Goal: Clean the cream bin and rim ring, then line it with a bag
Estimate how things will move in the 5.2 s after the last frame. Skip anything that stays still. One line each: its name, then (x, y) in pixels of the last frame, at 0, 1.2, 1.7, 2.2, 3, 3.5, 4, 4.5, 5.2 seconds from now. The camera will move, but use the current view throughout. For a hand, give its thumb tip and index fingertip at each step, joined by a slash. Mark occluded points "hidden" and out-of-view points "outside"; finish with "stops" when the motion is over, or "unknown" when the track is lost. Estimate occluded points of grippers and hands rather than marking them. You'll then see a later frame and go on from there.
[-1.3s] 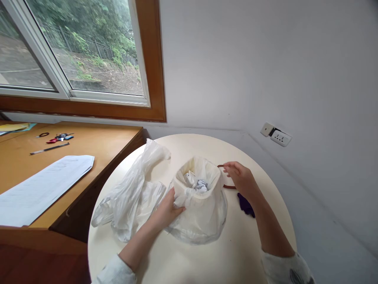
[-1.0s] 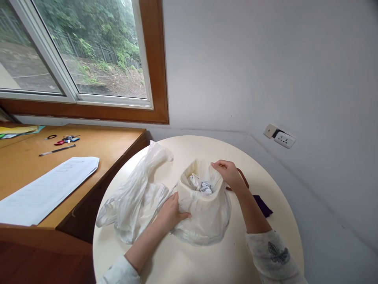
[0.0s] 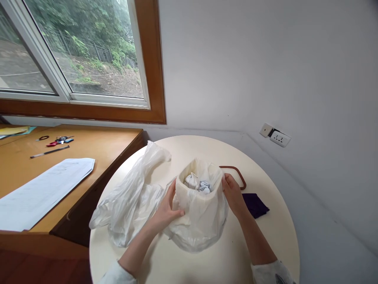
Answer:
brown rim ring: (233, 177) (233, 177) (233, 177) (233, 177) (233, 177) (232, 178) (232, 178) (233, 161) (210, 180)
right hand: (223, 177)/(219, 177) (228, 186)/(229, 176) (229, 183)/(223, 175) (201, 169)/(195, 157) (203, 194)/(199, 196) (211, 171)/(202, 171) (229, 187)/(224, 185) (234, 174)/(229, 170) (206, 198)/(200, 197)

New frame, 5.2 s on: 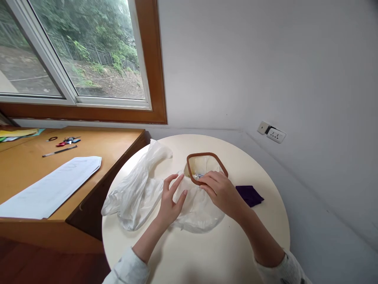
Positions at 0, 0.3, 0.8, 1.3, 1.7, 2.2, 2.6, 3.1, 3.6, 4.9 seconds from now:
brown rim ring: (207, 169) (206, 169) (195, 164) (201, 163) (202, 167) (203, 168) (203, 168) (204, 168) (205, 167) (202, 169)
left hand: (184, 190)/(184, 175) (180, 186)/(183, 183) (184, 179)/(184, 188) (186, 168)/(184, 157) (187, 169)/(188, 160) (185, 172)/(189, 163) (200, 166)/(198, 151) (206, 170)/(201, 155) (204, 167)/(199, 152) (191, 162)/(188, 153)
right hand: (204, 184)/(199, 183) (201, 186)/(197, 184) (202, 188)/(199, 186) (212, 185)/(212, 183) (212, 185)/(209, 183) (212, 188)/(208, 184) (213, 169)/(215, 153) (210, 169)/(210, 154) (215, 170)/(211, 155) (216, 169)/(215, 154)

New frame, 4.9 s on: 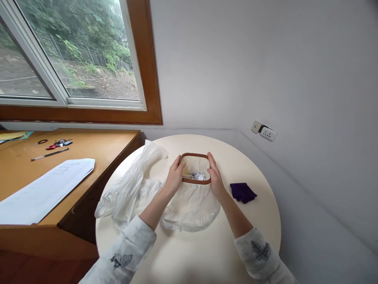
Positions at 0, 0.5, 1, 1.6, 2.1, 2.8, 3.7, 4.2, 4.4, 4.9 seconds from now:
small cream bin: (194, 188) (194, 189) (194, 188) (194, 188) (190, 167) (184, 152) stops
white plastic bin liner: (191, 202) (192, 202) (192, 200) (191, 198) (189, 174) (184, 158) stops
brown rim ring: (196, 168) (195, 168) (195, 168) (194, 168) (190, 151) (184, 138) stops
purple cloth: (243, 192) (243, 192) (243, 192) (243, 192) (243, 192) (243, 192) (243, 192) (229, 194) (202, 197) (175, 187)
right hand: (209, 168)/(209, 153) (208, 167)/(208, 152) (212, 165)/(214, 153) (199, 198)/(206, 182) (194, 177)/(199, 165) (189, 160)/(193, 153) (214, 179)/(211, 173) (225, 199)/(224, 191) (200, 207)/(197, 196) (169, 198)/(167, 188)

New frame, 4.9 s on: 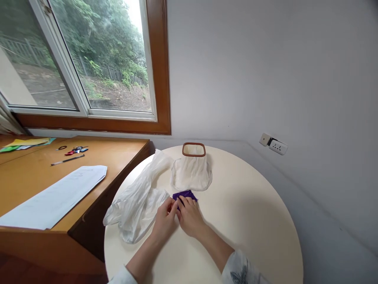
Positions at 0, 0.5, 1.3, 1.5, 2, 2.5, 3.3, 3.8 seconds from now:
left hand: (178, 201)/(176, 209) (173, 242)/(179, 226) unknown
right hand: (178, 209)/(176, 199) (211, 235)/(204, 215) (215, 249)/(208, 225) (215, 249)/(208, 224) unknown

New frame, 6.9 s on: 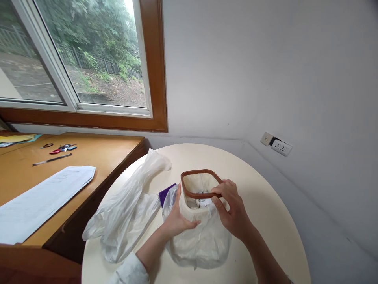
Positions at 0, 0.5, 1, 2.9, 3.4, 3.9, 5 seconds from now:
small cream bin: hidden (200, 214) (200, 213) (200, 213) (201, 213) (202, 213) (207, 181)
white plastic bin liner: hidden (198, 233) (198, 232) (198, 233) (198, 233) (199, 233) (207, 193)
brown rim ring: (203, 184) (202, 185) (203, 187) (203, 190) (203, 190) (215, 179) (236, 177)
right hand: (216, 198)/(212, 197) (211, 199)/(215, 200) (212, 203)/(213, 197) (209, 212)/(224, 209) (210, 211)/(224, 210) (220, 202)/(227, 207) (238, 197)/(238, 200)

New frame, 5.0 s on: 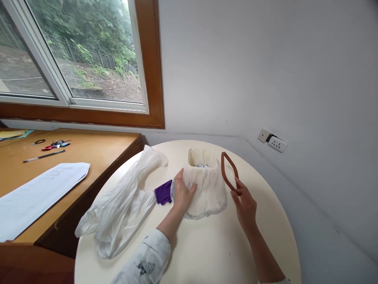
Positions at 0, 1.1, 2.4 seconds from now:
white plastic bin liner: (202, 189) (200, 185) (195, 187)
brown rim ring: (231, 174) (249, 213) (243, 213)
left hand: (194, 184)/(182, 169) (185, 185)/(186, 182) (168, 220)/(174, 220)
right hand: (232, 193)/(232, 196) (263, 236)/(263, 239) (214, 177)/(215, 174)

